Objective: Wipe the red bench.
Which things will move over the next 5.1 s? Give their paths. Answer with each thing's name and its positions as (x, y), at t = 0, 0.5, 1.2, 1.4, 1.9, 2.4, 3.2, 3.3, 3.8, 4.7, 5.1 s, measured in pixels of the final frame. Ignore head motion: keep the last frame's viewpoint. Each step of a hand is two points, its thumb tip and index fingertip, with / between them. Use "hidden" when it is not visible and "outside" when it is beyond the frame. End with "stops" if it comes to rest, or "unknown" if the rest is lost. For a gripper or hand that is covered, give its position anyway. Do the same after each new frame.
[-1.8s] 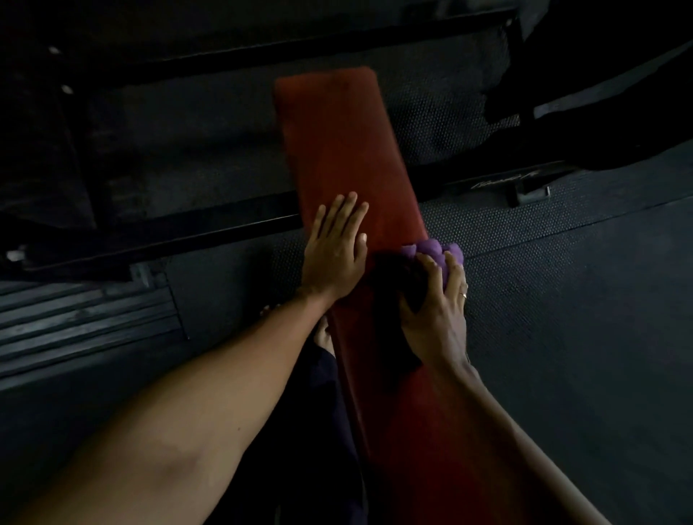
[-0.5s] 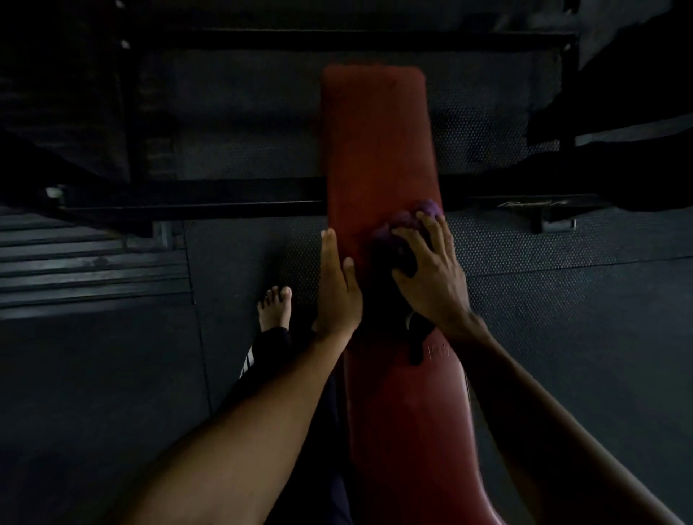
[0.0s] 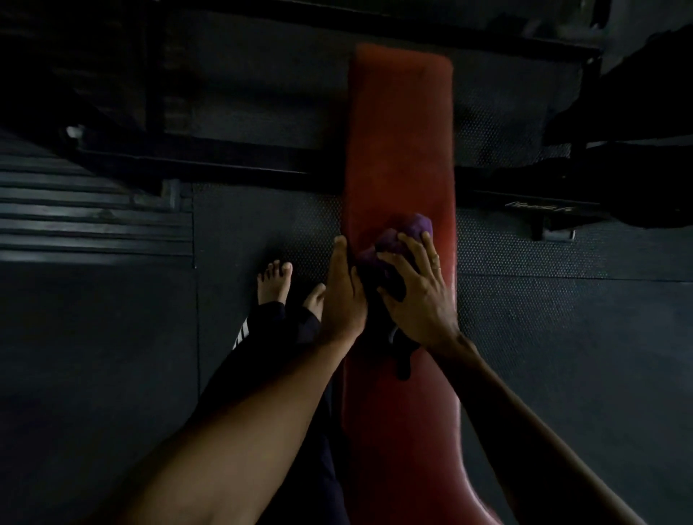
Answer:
purple and black cloth: (394, 254) (372, 232) (424, 180) (410, 188) (426, 179) (427, 164) (373, 110) (378, 102) (382, 78) (363, 63) (423, 58)
left hand: (354, 265)/(346, 243) (356, 270)/(337, 245) (356, 199)/(341, 176) (358, 186)/(344, 164) (363, 174)/(342, 152) (361, 171)/(343, 146) (371, 141)/(349, 128) (367, 137)/(342, 130) (365, 139)/(341, 129) (375, 115)/(348, 112) (372, 113)/(346, 102)
right hand: (377, 284)/(380, 250) (362, 257)/(363, 224) (408, 191)/(419, 162) (385, 196)/(394, 164) (412, 188)/(430, 160) (408, 169)/(428, 145) (365, 114)/(370, 83) (372, 107)/(382, 72) (378, 91)/(386, 55) (356, 73)/(363, 45) (419, 61)/(435, 41)

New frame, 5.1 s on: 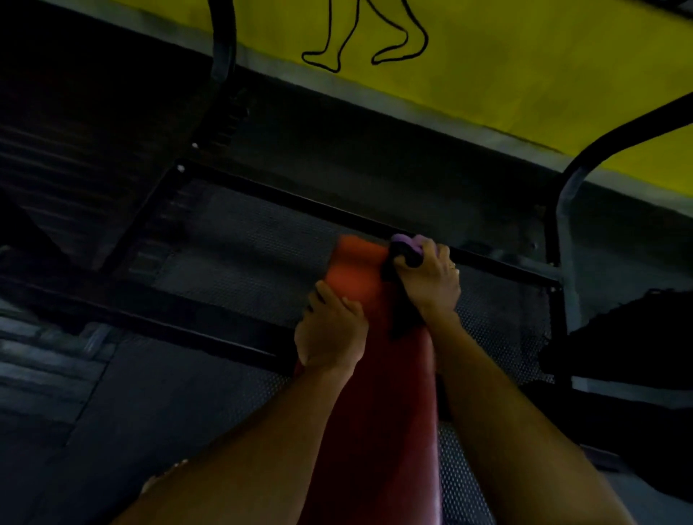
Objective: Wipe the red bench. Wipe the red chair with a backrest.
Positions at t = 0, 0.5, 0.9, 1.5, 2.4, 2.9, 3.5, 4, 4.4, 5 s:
purple and black cloth: (403, 258) (398, 259) (422, 293) (421, 339) (380, 315) (359, 316) (284, 388) outside hidden hidden
left hand: (345, 298)/(319, 281) (345, 296)/(319, 280) (343, 295)/(318, 280) (343, 297)/(319, 284) (329, 316)/(321, 289) (285, 343)/(297, 300) (186, 400)/(195, 341) outside unknown
right hand: (399, 259)/(415, 246) (388, 266)/(405, 245) (411, 295)/(436, 281) (403, 346)/(435, 325) (373, 322)/(398, 296) (344, 328)/(363, 294) (279, 418)/(280, 364) outside unknown

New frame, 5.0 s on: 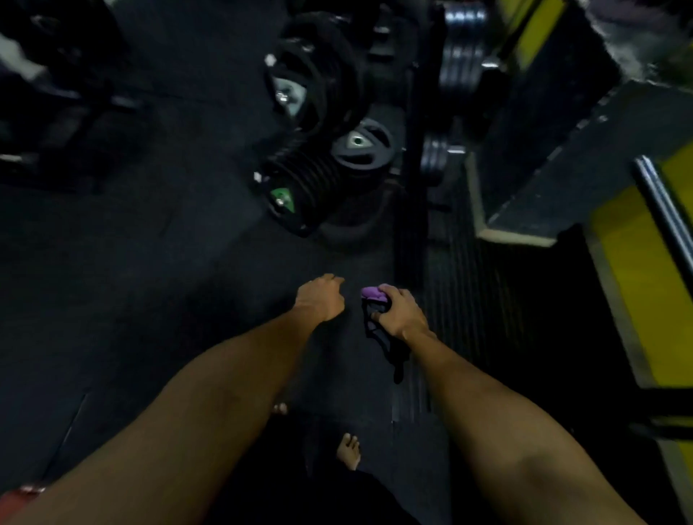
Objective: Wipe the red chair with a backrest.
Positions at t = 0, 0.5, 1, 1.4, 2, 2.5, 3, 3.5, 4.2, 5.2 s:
purple and black cloth: (377, 305) (237, 252) (71, 225) outside outside outside outside outside hidden hidden
left hand: (339, 295)/(341, 277) (179, 259)/(179, 252) (12, 258)/(12, 259) outside outside outside outside outside unknown
right hand: (372, 315)/(380, 290) (229, 258)/(232, 235) (72, 232)/(62, 212) outside outside outside outside unknown

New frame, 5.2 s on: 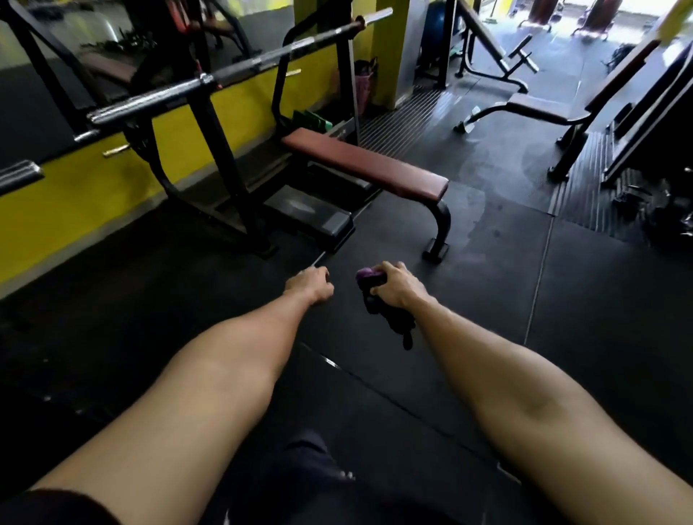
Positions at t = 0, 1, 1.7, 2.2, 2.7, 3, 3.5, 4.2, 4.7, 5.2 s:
purple and black cloth: (371, 287) (435, 165) (513, 146) (552, 130) (553, 107) (545, 83) (530, 67) (488, 47) (484, 26) (492, 8)
left hand: (328, 282)/(328, 276) (415, 157)/(413, 159) (498, 135)/(496, 138) (542, 122)/(538, 126) (533, 99)/(529, 103) (527, 77)/(525, 81) (516, 61)/(512, 63) (474, 43)/(471, 45) (470, 22)/(468, 24) (475, 5)/(474, 6)
right hand: (373, 291)/(374, 270) (433, 166)/(438, 161) (514, 144)/(518, 144) (552, 130)/(555, 130) (555, 105)/(554, 104) (547, 83)/(546, 81) (531, 66)/(530, 65) (489, 46)/(488, 46) (485, 24)/(484, 24) (491, 8)/(492, 6)

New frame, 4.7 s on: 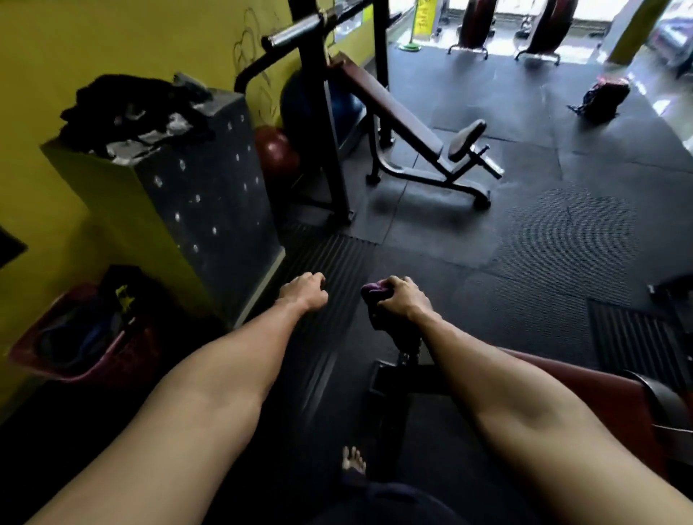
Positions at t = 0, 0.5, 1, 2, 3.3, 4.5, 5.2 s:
purple and black cloth: (378, 300) (396, 179) (441, 137) (625, 168) outside outside outside
left hand: (322, 284)/(322, 274) (344, 167)/(346, 163) (401, 123)/(404, 121) (604, 145)/(615, 150) outside outside outside
right hand: (376, 298)/(378, 283) (394, 182)/(399, 171) (439, 135)/(453, 126) (615, 166)/(653, 169) outside outside outside

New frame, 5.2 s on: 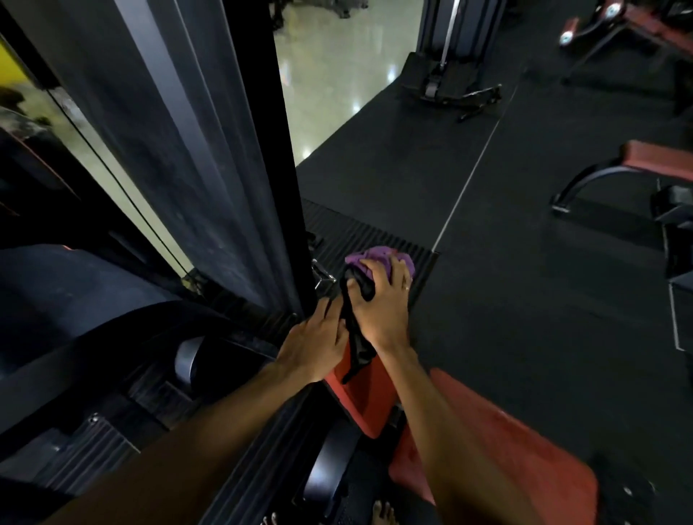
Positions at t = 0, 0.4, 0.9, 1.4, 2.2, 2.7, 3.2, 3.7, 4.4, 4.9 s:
purple and black cloth: (369, 276) (378, 249) (399, 257) (404, 282) (383, 323) (381, 326) (374, 332) (376, 359) (360, 391) (360, 381)
left hand: (346, 317)/(344, 287) (376, 290)/(365, 257) (375, 291)/(366, 257) (376, 290)/(371, 259) (371, 289)/(371, 261) (371, 289)/(371, 261) (358, 307)/(366, 281) stops
right hand: (352, 279)/(363, 263) (380, 231)/(381, 241) (398, 246)/(409, 246) (405, 266)/(417, 269) (370, 328)/(391, 321) (374, 325)/(392, 321) (369, 335)/(389, 327) (364, 358)/(394, 354) (329, 396)/(372, 381) (324, 396)/(366, 372)

